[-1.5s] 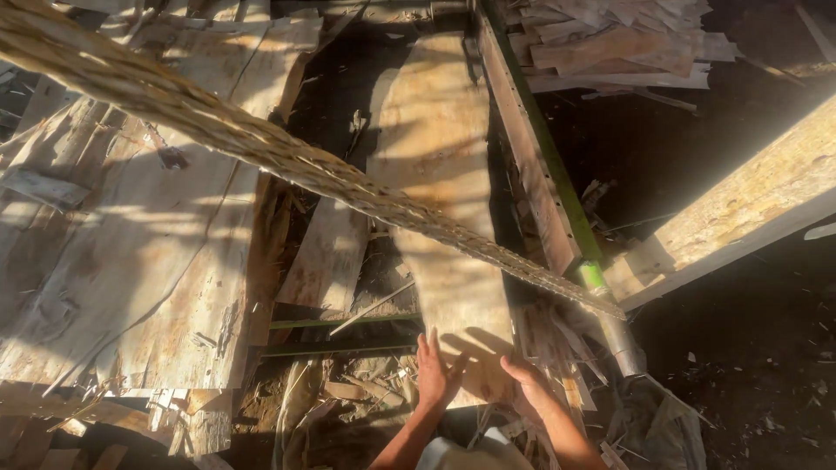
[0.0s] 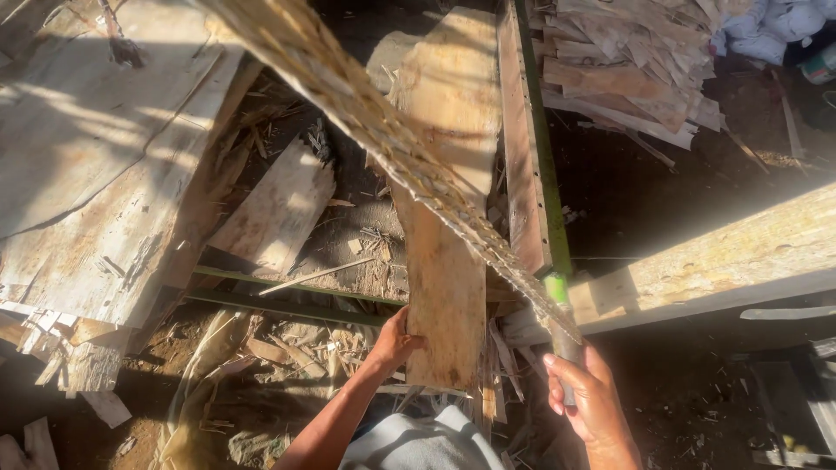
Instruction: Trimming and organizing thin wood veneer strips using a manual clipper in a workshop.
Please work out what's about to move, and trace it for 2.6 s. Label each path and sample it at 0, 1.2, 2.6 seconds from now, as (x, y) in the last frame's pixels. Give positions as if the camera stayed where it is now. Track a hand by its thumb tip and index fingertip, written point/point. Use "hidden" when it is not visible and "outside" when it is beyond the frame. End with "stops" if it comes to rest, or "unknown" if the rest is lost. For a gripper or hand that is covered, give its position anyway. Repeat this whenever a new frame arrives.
long pale wood veneer sheet: (447, 196) (450, 156) (431, 195)
left hand: (425, 342)/(424, 308) (433, 268)/(433, 251) (387, 340)/(385, 326)
right hand: (550, 358)/(550, 337) (533, 343)/(540, 326) (510, 347)/(499, 341)

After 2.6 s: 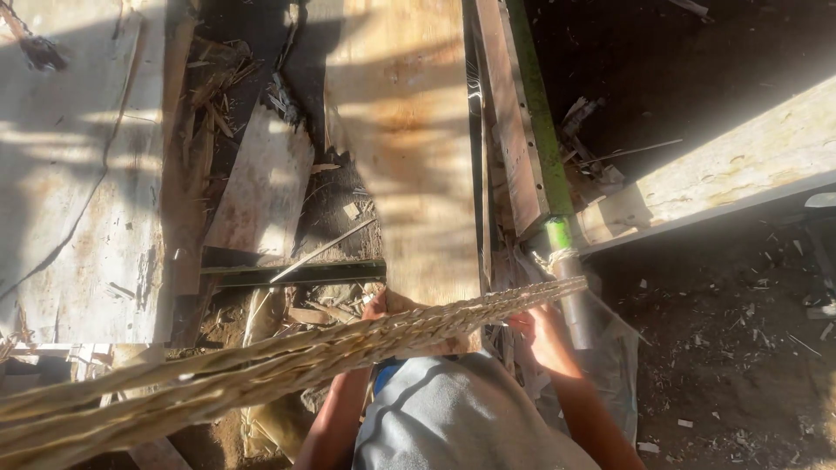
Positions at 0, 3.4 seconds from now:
long pale wood veneer sheet: (415, 150) (323, 180)
narrow veneer offcut strip: (487, 183) (558, 166)
left hand: (405, 313)/(400, 298) (265, 437)/(267, 409)
right hand: (531, 297)/(519, 291) (492, 269)/(492, 268)

